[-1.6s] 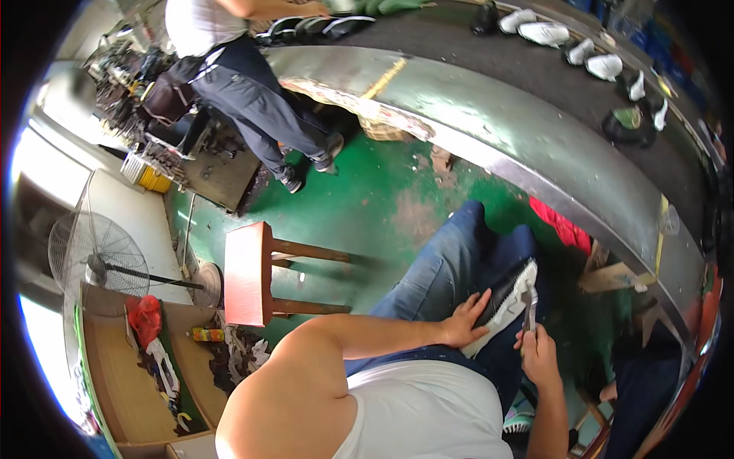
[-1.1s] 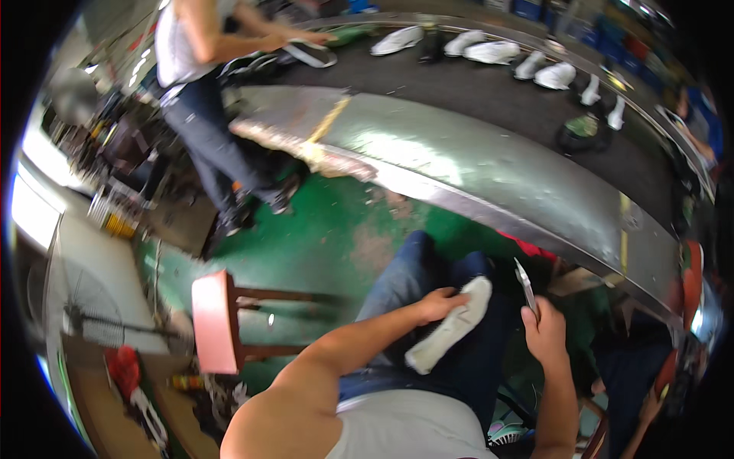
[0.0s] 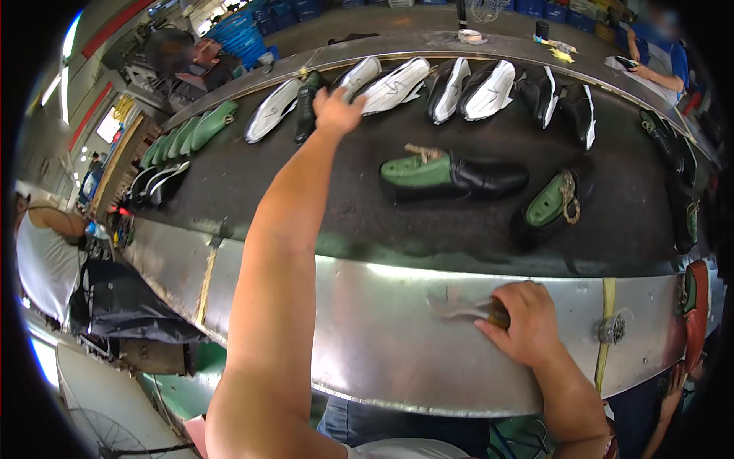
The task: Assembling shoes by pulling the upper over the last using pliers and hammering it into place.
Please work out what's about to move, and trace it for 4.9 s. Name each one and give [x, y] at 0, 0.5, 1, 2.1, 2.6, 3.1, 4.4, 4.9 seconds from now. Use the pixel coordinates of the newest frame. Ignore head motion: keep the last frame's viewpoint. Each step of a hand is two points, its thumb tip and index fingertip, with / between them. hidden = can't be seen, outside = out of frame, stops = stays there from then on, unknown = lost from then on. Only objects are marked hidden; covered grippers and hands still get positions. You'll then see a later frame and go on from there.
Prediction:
metal lasting pliers: [464, 309] [468, 310] [476, 283] outside outside outside outside [428, 445]
black shoe on green last: [396, 86] [400, 97] [276, 314] outside outside outside [423, 449] [413, 444]
black shoe on green last: [358, 78] [366, 88] [235, 277] [225, 366] stops
left hand: [367, 97]/[346, 89] [383, 109]/[353, 114] [257, 345]/[237, 322] outside/[370, 438] [382, 455]/[387, 438] [400, 455]/[404, 438] [398, 456]/[406, 432] [395, 445]/[394, 426]
right hand: [481, 323]/[499, 297] [481, 326]/[497, 297] [488, 305]/[502, 279] outside outside outside outside outside/[446, 448]

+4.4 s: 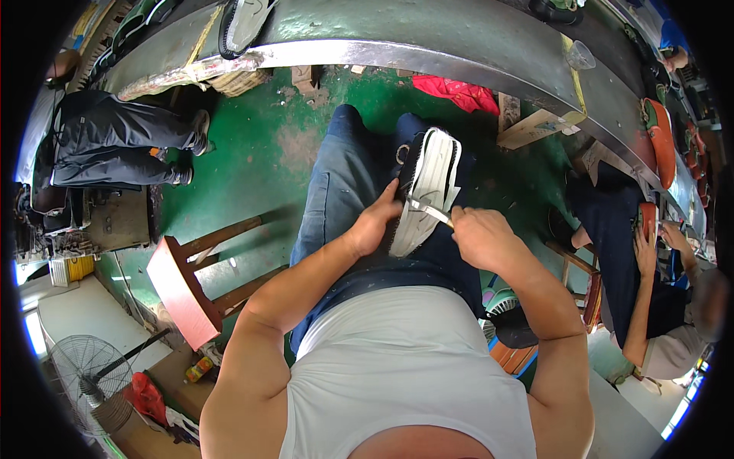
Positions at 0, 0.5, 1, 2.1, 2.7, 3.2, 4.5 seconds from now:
metal lasting pliers: [432, 212] [431, 183] [434, 167] [456, 211] [441, 188] [425, 189] [441, 223]
black shoe on green last: [425, 190] [414, 183] [416, 183] [408, 197] [416, 197] [406, 190] [409, 197]
left hand: [400, 196]/[401, 180] [394, 186]/[390, 164] [414, 201]/[418, 168] [412, 185]/[405, 163] [394, 176]/[395, 175] [401, 164]/[402, 157] [421, 173]/[418, 170]
right hand: [453, 232]/[456, 216] [446, 208]/[451, 186] [444, 182]/[451, 182] [458, 240]/[458, 224] [454, 210]/[464, 213] [427, 213]/[428, 213] [455, 243]/[453, 224]

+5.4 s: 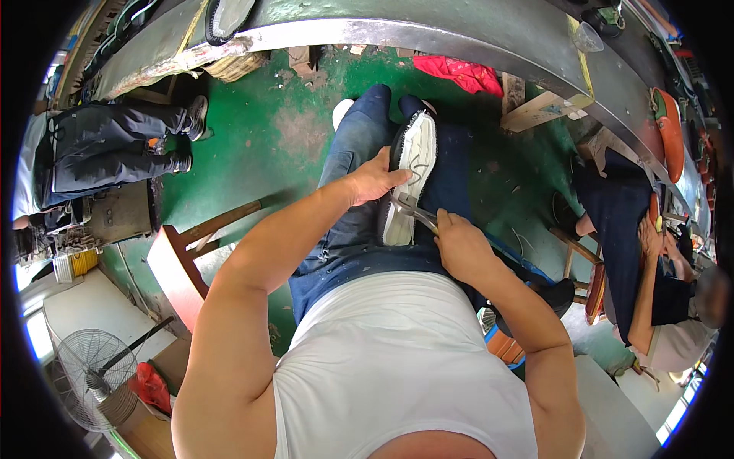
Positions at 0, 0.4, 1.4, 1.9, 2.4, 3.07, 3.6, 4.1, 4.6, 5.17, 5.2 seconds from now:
metal lasting pliers: [417, 215] [421, 233] [441, 195] [435, 237] [435, 237] [435, 237] [435, 237] [435, 237] [453, 245] [424, 161] [423, 159]
black shoe on green last: [409, 176] [411, 179] [397, 185] [389, 41] [421, 23] outside outside outside stops
black shoe on green last: [229, 16] [229, 16] [229, 16] [229, 16] [229, 16] [229, 16] outside [374, 138] [407, 187] [393, 174] [392, 175]
left hand: [412, 174]/[404, 158] [409, 175]/[396, 154] [395, 204]/[373, 160] [356, 33]/[419, 41] [375, 39]/[423, 34] outside [240, 8]/[217, 13] [333, 197]/[317, 158] [460, 156]/[444, 132] [389, 127]/[391, 99] [389, 129]/[390, 100]
right hand: [435, 238]/[439, 223] [434, 256]/[438, 247] [444, 219]/[447, 229] [446, 236]/[461, 203] [408, 113]/[479, 26] [462, 51]/[487, 24] outside [456, 231]/[468, 206] [474, 270]/[474, 244] [427, 194]/[417, 189] [426, 190]/[415, 187]

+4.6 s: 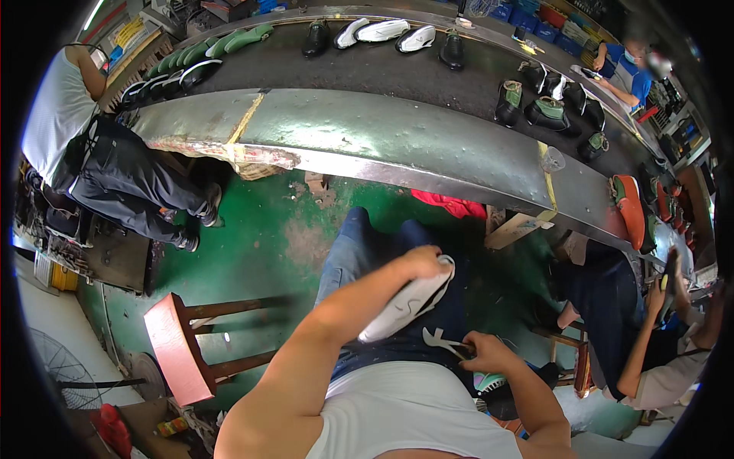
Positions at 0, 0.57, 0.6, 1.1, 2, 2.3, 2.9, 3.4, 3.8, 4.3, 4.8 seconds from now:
metal lasting pliers: [447, 344] [427, 275] [427, 274] [429, 278] [445, 284] [456, 276] [427, 304] [440, 285] [457, 257] [442, 274] [464, 295]
black shoe on green last: [408, 298] [402, 286] [402, 286] [403, 288] [414, 284] [419, 288] [423, 287] [423, 283] [420, 281] [417, 282] [417, 264]
left hand: [453, 272]/[439, 253] [404, 249]/[405, 227] [403, 250]/[404, 227] [405, 254]/[410, 234] [400, 261]/[410, 227] [403, 299]/[414, 275] [401, 278]/[407, 276] [408, 282]/[411, 260] [417, 290]/[427, 263] [403, 297]/[391, 273] [400, 273]/[394, 219]
right hand: [466, 363]/[465, 343] [430, 300]/[421, 297] [430, 297]/[420, 295] [435, 297]/[438, 288] [429, 291]/[436, 286] [442, 294]/[444, 291] [440, 326]/[442, 313] [446, 302]/[451, 290] [454, 283]/[455, 281] [444, 295]/[449, 291] [453, 315]/[452, 310]

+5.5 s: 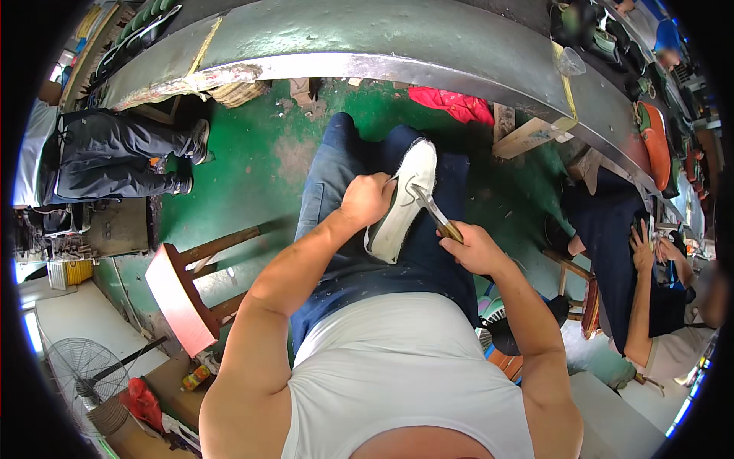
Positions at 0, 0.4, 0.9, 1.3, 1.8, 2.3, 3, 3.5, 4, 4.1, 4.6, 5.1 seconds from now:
metal lasting pliers: [434, 210] [434, 173] [434, 198] [411, 211] [451, 212] [442, 211] [429, 241] [428, 256] [415, 269] [425, 270] [446, 223] [427, 262]
black shoe on green last: [403, 201] [410, 204] [410, 202] [401, 197] [404, 200] [399, 201] [407, 204] [413, 202] [407, 198] [406, 205] [396, 207] [397, 108]
left hand: [393, 184]/[388, 182] [400, 189]/[393, 192] [395, 171]/[391, 179] [397, 172]/[401, 170] [411, 175]/[399, 169] [415, 180]/[383, 171] [412, 208]/[393, 176] [407, 227]/[387, 183] [396, 232]/[374, 191] [398, 246]/[376, 198] [388, 229]/[375, 194] [363, 92]/[417, 96]
right hand: [444, 242]/[442, 237] [441, 206]/[443, 201] [444, 222]/[450, 223] [408, 231]/[412, 231] [456, 221]/[446, 225] [450, 230]/[451, 226] [440, 261]/[443, 253] [444, 275]/[447, 270] [446, 280]/[445, 272] [450, 284]/[448, 272] [443, 247]/[444, 257] [441, 253]/[451, 228]

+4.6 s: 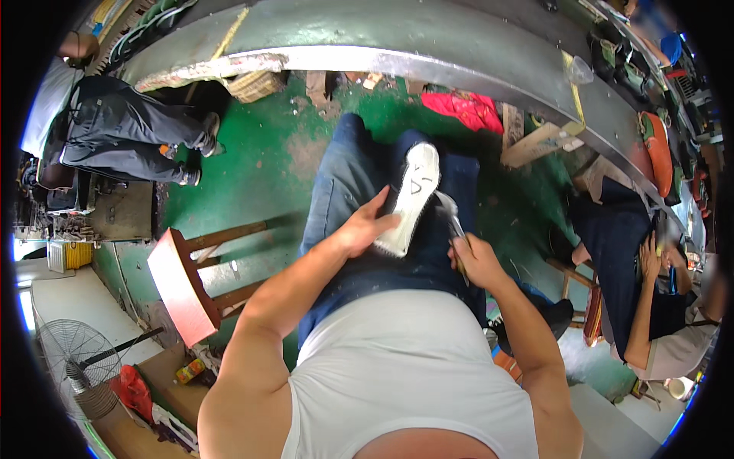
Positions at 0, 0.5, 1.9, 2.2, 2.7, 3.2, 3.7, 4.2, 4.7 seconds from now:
metal lasting pliers: [453, 223] [429, 255] stops
black shoe on green last: [407, 200] [417, 99] [435, 68] [481, 20] [523, 7] [530, 8] stops
left hand: [398, 221]/[386, 189] [384, 84]/[433, 91] [409, 74]/[443, 76] [428, 63]/[436, 65] outside outside outside outside [290, 36]/[270, 11]
right hand: [452, 242]/[452, 253] [452, 244]/[462, 219] [431, 120]/[468, 59] [533, 21]/[516, 18] [506, 7]/[536, 2] [492, 7]/[498, 4] [490, 14]/[495, 13] [486, 10]/[490, 10] [477, 10]/[481, 7]

